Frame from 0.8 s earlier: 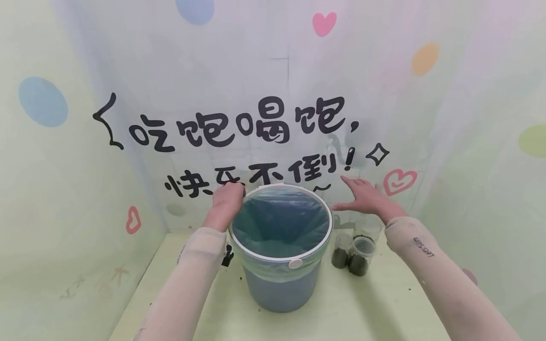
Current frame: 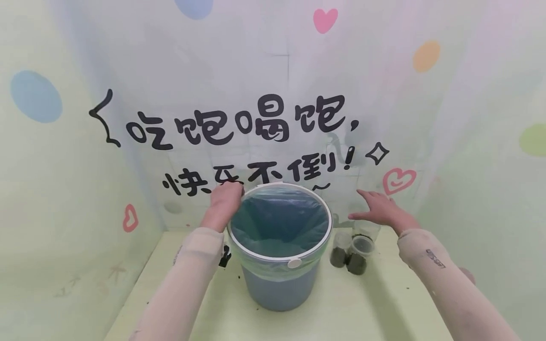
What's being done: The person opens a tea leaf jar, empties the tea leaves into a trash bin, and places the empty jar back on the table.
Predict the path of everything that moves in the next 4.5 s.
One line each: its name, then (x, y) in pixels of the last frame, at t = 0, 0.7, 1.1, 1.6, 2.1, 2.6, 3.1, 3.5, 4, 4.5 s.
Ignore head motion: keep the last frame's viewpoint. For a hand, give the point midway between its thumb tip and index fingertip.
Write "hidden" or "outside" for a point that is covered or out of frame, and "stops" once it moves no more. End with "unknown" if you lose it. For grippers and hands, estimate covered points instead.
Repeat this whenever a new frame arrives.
right hand: (345, 202) (353, 212) (356, 217) (361, 221) (367, 227) (373, 233) (374, 237) (376, 241) stops

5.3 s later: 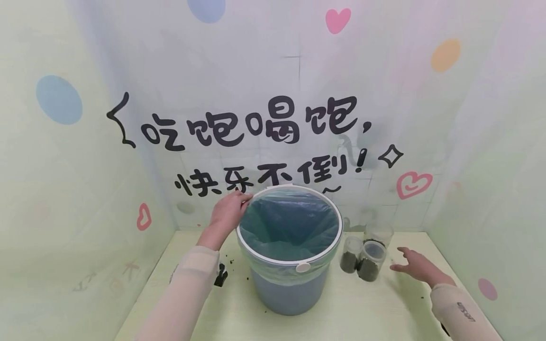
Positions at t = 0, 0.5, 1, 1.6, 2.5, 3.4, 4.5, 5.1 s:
right hand: (386, 257) (385, 262) (385, 265) (385, 269) (382, 272) (377, 273) (372, 268) (369, 270)

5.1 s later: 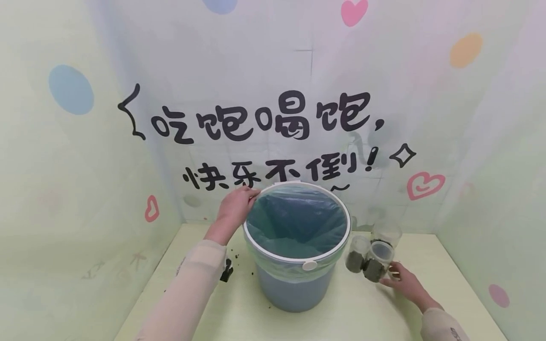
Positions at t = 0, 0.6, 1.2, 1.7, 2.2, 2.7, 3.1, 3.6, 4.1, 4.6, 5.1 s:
clear jar of tea leaves: (377, 262) (377, 262) (378, 262) (379, 262) (378, 262) (378, 261) (381, 261) (386, 262) (390, 258) (392, 253) (392, 249)
clear plastic jar lid: (382, 250) (382, 250) (382, 250) (383, 250) (382, 251) (383, 250) (385, 249) (391, 248) (394, 242) (397, 237) (398, 231)
right hand: (376, 270) (372, 268) (371, 265) (370, 263) (369, 263) (370, 263) (373, 262) (378, 262) (381, 261) (382, 256) (382, 252)

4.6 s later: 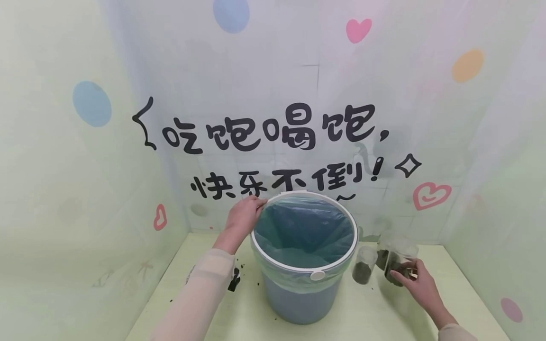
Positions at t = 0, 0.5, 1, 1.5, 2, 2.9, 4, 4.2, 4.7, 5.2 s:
clear jar of tea leaves: (399, 264) (399, 260) (401, 256) (399, 252) (397, 248) (395, 241) (391, 233) (390, 232) (388, 226) (385, 218)
clear plastic jar lid: (404, 247) (405, 242) (407, 238) (405, 234) (402, 230) (400, 223) (396, 214) (396, 213) (392, 207) (388, 198)
right hand: (390, 267) (390, 262) (391, 259) (389, 256) (387, 252) (385, 246) (381, 236) (381, 235) (378, 230) (374, 221)

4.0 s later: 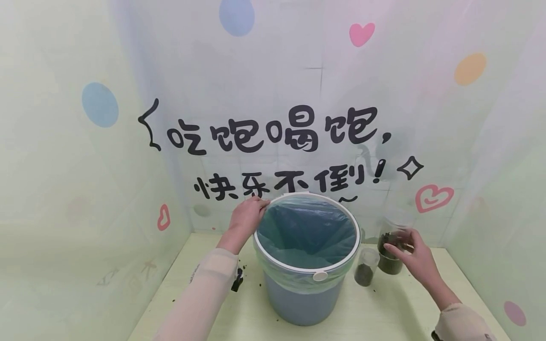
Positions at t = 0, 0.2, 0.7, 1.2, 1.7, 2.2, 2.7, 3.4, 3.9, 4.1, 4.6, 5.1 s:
clear jar of tea leaves: (393, 235) (393, 234) (390, 228) (387, 220) (379, 207) (375, 193) (365, 191) (342, 205) (337, 208) (335, 209) stops
clear plastic jar lid: (398, 216) (398, 215) (394, 209) (390, 200) (380, 186) (377, 173) (364, 170) (333, 186) (325, 192) (323, 193) (319, 197) (317, 200)
right hand: (383, 237) (383, 236) (380, 232) (376, 222) (368, 209) (366, 193) (354, 192) (330, 207) (325, 211) (324, 213) stops

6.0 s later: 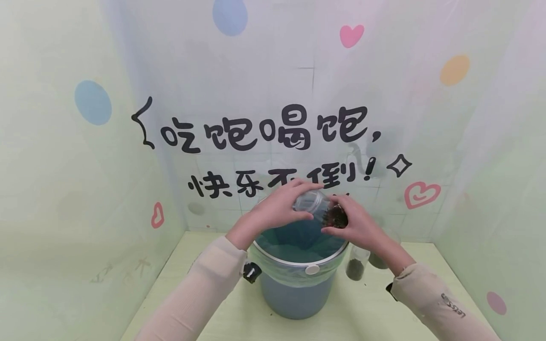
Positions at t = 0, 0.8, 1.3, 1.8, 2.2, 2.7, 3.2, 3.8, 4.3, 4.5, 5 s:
clear plastic jar lid: (307, 202) (305, 205) (304, 205) (303, 207) (301, 207) (300, 209) stops
left hand: (311, 202) (306, 206) (306, 198) (304, 208) stops

